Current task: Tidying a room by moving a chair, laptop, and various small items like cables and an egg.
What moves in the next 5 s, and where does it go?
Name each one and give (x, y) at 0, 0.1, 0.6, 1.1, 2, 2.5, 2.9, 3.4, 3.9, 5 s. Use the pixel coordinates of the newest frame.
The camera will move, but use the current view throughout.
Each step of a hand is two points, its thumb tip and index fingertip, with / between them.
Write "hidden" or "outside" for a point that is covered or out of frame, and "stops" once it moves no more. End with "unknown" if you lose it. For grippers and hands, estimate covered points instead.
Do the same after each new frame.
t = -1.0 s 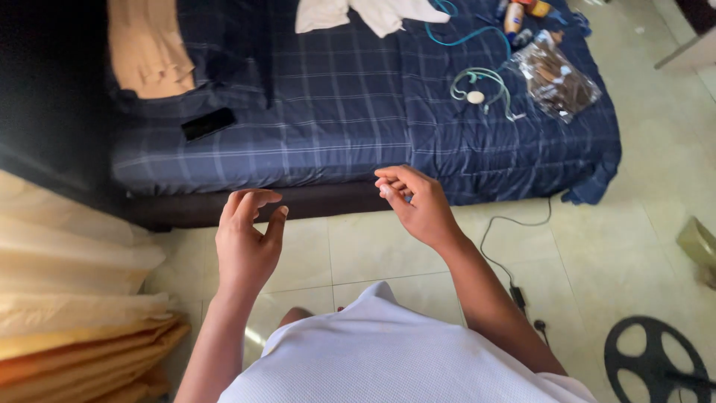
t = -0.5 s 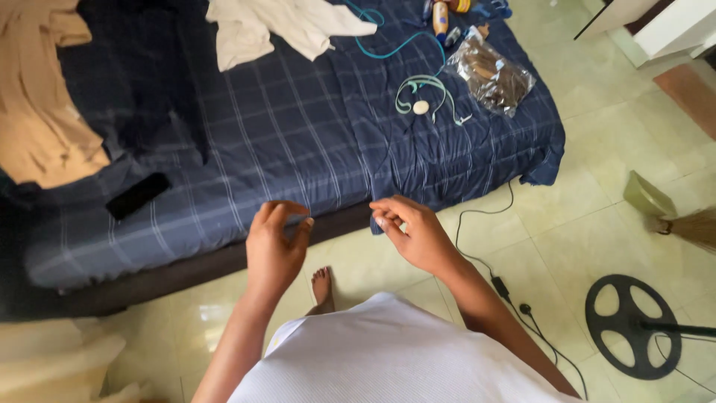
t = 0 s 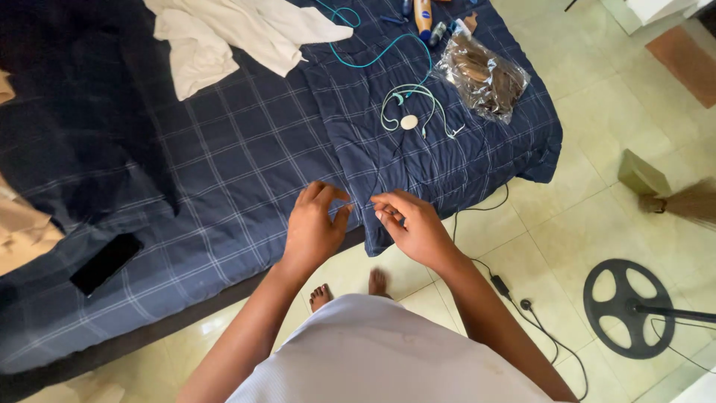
white egg: (408, 122) (408, 122) (408, 122) (455, 143) (449, 146) (401, 123) (310, 163) (178, 341) outside outside
left hand: (347, 208)/(345, 198) (362, 197)/(359, 187) (426, 171)/(428, 162) (449, 162)/(446, 150) (443, 161)/(441, 145) (397, 141)/(393, 119) (312, 182)/(297, 157) (199, 354)/(148, 344) outside outside
right hand: (379, 213)/(374, 199) (386, 201)/(382, 188) (436, 177)/(435, 167) (454, 160)/(461, 141) (448, 163)/(452, 142) (403, 140)/(405, 116) (322, 173)/(310, 148) (201, 344)/(165, 331) outside outside

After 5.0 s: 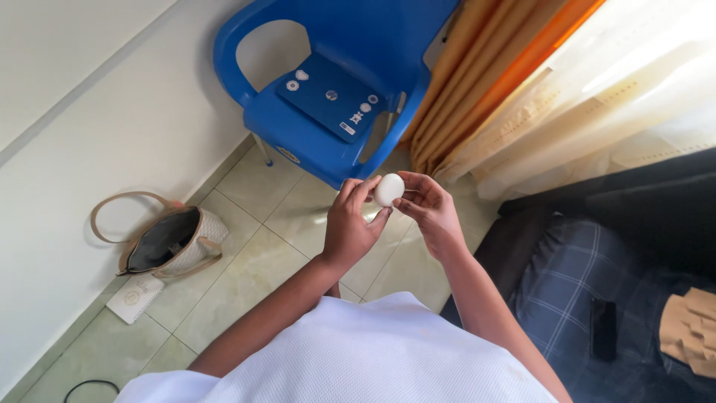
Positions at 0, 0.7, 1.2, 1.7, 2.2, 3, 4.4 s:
white egg: (389, 189) (329, 80) (328, 69) (329, 82) (330, 87) (336, 53) (336, 53)
left hand: (389, 212)/(379, 178) (332, 104)/(322, 80) (329, 92)/(323, 74) (326, 103)/(325, 92) (326, 107)/(326, 97) (315, 103)/(313, 96) (465, 360)/(477, 358)
right hand: (395, 201)/(400, 175) (330, 103)/(340, 86) (328, 90)/(336, 76) (328, 101)/(334, 88) (331, 108)/(338, 95) (365, 104)/(369, 98) (448, 388)/(464, 391)

